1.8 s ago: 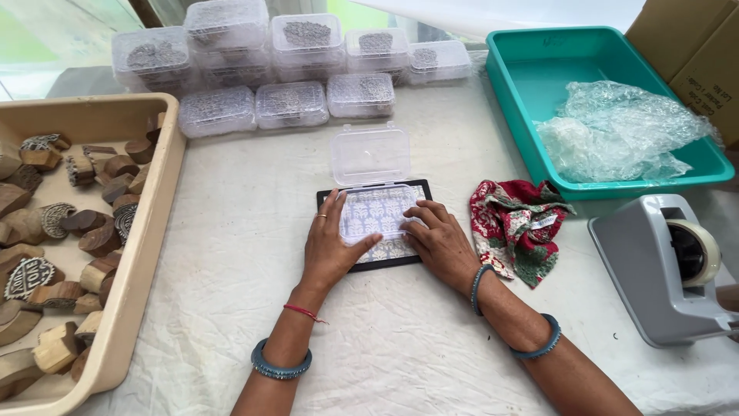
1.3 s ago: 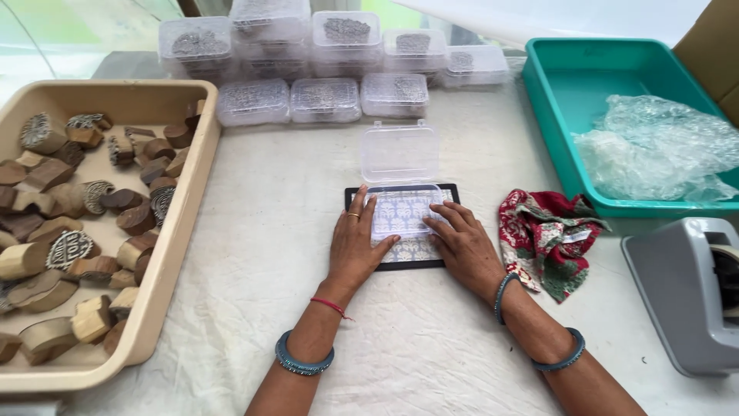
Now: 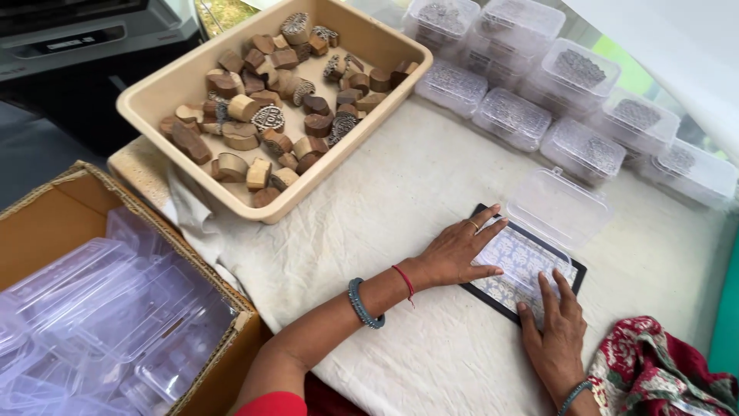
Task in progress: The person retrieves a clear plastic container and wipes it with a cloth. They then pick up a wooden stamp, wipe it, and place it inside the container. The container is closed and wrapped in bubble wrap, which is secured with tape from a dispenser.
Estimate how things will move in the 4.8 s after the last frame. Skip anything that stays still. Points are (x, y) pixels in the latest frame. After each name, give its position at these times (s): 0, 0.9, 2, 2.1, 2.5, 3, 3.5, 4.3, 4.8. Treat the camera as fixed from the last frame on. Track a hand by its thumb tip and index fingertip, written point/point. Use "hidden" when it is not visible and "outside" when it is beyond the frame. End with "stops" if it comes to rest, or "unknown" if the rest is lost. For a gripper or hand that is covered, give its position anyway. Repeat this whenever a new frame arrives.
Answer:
clear plastic hinged container: (531, 247) (544, 228) stops
red floral cloth: (658, 376) (658, 376) (658, 376) (641, 349) (634, 346) (535, 327) (594, 320) (583, 322) (568, 313)
wooden 'I love you' stamp: (268, 120) hidden (529, 272) (545, 295) (545, 307) (537, 292) (543, 276) (564, 297) (564, 289)
left hand: (499, 272)/(503, 219) (277, 128)/(269, 113) (535, 304)/(544, 250) (547, 326)/(564, 270) (547, 339)/(565, 260) (542, 332)/(561, 254) (552, 308)/(551, 232) (564, 296)/(579, 268) (558, 294)/(563, 275)
right hand: (522, 306)/(542, 276) (523, 305)/(554, 283) (564, 320)/(604, 291) (581, 341)/(629, 312) (640, 350)/(654, 325) (539, 335)/(549, 315) (612, 329)/(618, 308) (618, 312)/(610, 307) (594, 308)/(605, 294)

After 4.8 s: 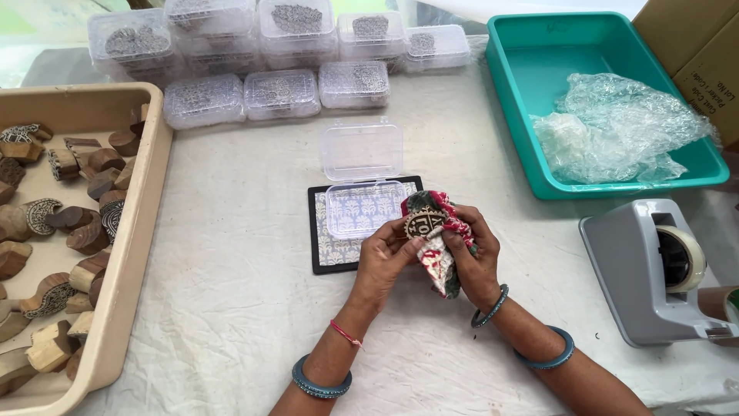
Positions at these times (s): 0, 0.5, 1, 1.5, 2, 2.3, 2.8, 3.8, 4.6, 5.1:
red floral cloth: (440, 240) (436, 239) (450, 227) (441, 208) (432, 217) (426, 234) (422, 235) (483, 215) stops
wooden 'I love you' stamp: (424, 225) (416, 231) (424, 215) (405, 184) (401, 196) (393, 198) (403, 204) (404, 197) (431, 212) (400, 203)
left hand: (417, 239)/(414, 217) (421, 249)/(410, 200) (419, 217)/(412, 196) (404, 195)/(397, 187) (402, 203)/(388, 200) (388, 199)/(378, 208) (404, 206)/(384, 189) (369, 196)/(386, 178) (340, 200)/(323, 183) (338, 203)/(339, 188)
right hand: (445, 231)/(446, 214) (445, 234)/(442, 214) (450, 219)/(448, 209) (444, 193)/(442, 188) (431, 214)/(434, 202) (420, 249)/(422, 229) (424, 241)/(427, 223) (460, 226)/(464, 173) (450, 200)/(433, 198) (397, 221)/(403, 181)

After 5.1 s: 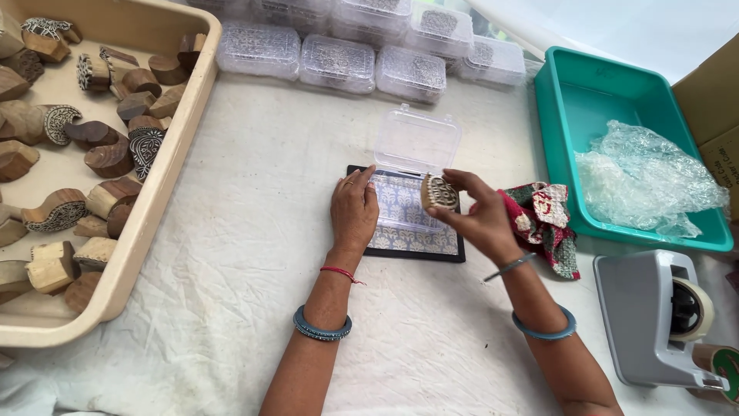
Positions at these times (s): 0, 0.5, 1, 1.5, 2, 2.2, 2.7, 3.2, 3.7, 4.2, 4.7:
wooden 'I love you' stamp: (439, 194) (413, 196) (410, 198) (408, 197) (405, 195) stops
right hand: (434, 211)/(445, 173) (397, 217)/(415, 184) (446, 211)/(403, 182) (406, 224)/(403, 187) (415, 225)/(416, 186) (412, 217)/(413, 191) (415, 215)/(422, 202) (416, 221)/(423, 190) (417, 212)/(426, 185) (410, 214)/(416, 194) (450, 174)/(470, 146)

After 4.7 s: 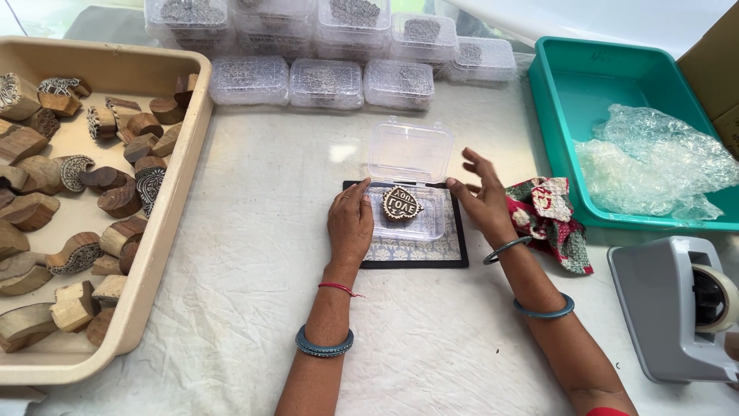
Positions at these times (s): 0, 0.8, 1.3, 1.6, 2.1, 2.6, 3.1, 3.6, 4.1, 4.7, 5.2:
clear plastic hinged container: (408, 198) (398, 209) (397, 208) (396, 210) (396, 208) (396, 209) (396, 209) (392, 207) (397, 205) (397, 203) (387, 206)
wooden 'I love you' stamp: (401, 205) (401, 205) (396, 202) (395, 204) (394, 203) (394, 205) (392, 206) (386, 200) (387, 198) (384, 196) (379, 196)
bubble wrap sheet: (663, 156) (663, 156) (663, 156) (663, 156) (663, 156) (663, 156) (663, 156) (663, 156) (663, 156) (663, 156) (650, 141)
left hand: (366, 196)/(368, 182) (372, 208)/(368, 181) (386, 243)/(366, 184) (385, 247)/(361, 184) (387, 253)/(361, 181) (386, 251)/(362, 184) (384, 250)/(361, 185) (380, 243)/(352, 180) (376, 224)/(355, 180) (377, 219)/(370, 185) (382, 223)/(372, 187)
right hand: (445, 182)/(463, 153) (424, 224)/(421, 204) (425, 229)/(421, 177) (421, 248)/(419, 175) (417, 247)/(418, 173) (418, 247)/(418, 176) (417, 246)/(420, 173) (414, 240)/(420, 171) (415, 226)/(422, 168) (445, 195)/(451, 164) (664, 147)/(683, 144)

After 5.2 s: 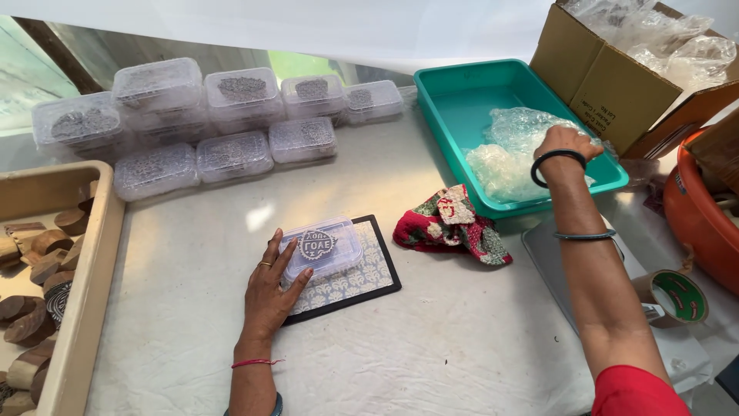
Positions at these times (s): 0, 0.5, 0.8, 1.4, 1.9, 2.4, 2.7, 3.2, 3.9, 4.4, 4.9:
red floral cloth: (453, 228) (453, 228) (453, 228) (453, 228) (453, 228) (453, 228) (453, 228) (453, 228) (453, 228) (459, 228) (459, 245)
bubble wrap sheet: (533, 141) (470, 107) (371, 188) (345, 218) (320, 250) (319, 247) (308, 219) (287, 240) (310, 252) (311, 265) (308, 267)
crumpled whitish plastic wrap: (501, 173) (526, 178) (474, 172) (483, 179) (519, 170) (517, 183) stops
left hand: (311, 272)/(295, 240) (321, 267)/(300, 233) (318, 259)/(319, 234) (310, 255)/(316, 240) (266, 260)/(273, 244) (252, 270)/(241, 243) (167, 279)/(166, 275) (134, 280)/(138, 257) (208, 300)/(186, 242) (220, 308)/(191, 245) (226, 303)/(204, 238)
right hand: (545, 143)/(560, 137) (478, 121)/(473, 126) (336, 282)/(336, 274) (431, 220)/(420, 188) (493, 169)/(501, 142) (383, 173)/(378, 165) (403, 129)/(412, 143) (364, 153)/(373, 167) (390, 211)/(382, 187) (423, 253)/(424, 205) (301, 272)/(290, 230)

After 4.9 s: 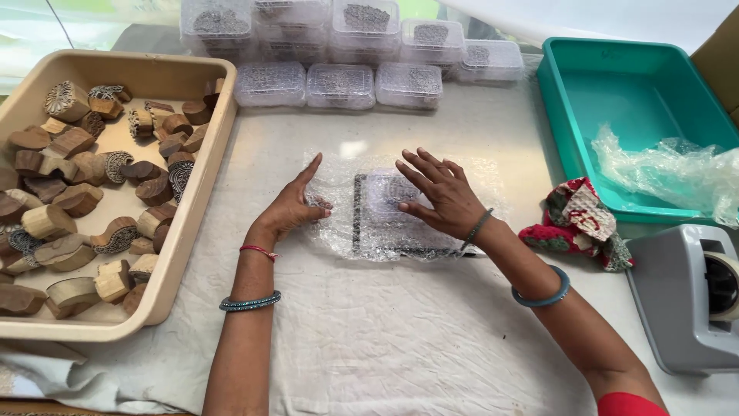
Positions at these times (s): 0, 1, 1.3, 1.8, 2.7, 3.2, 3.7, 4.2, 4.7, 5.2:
left hand: (326, 218)/(317, 154) (409, 227)/(397, 161) (399, 233)/(388, 156) (400, 234)/(381, 152) (395, 235)/(378, 157) (393, 231)/(376, 159) stops
right hand: (403, 207)/(401, 164) (407, 227)/(418, 159) (434, 232)/(450, 164) (397, 169)/(385, 155) (431, 235)/(439, 160) (429, 231)/(435, 167) (423, 196)/(419, 190) (456, 212)/(433, 199) (431, 231)/(423, 198) (436, 233)/(442, 164)

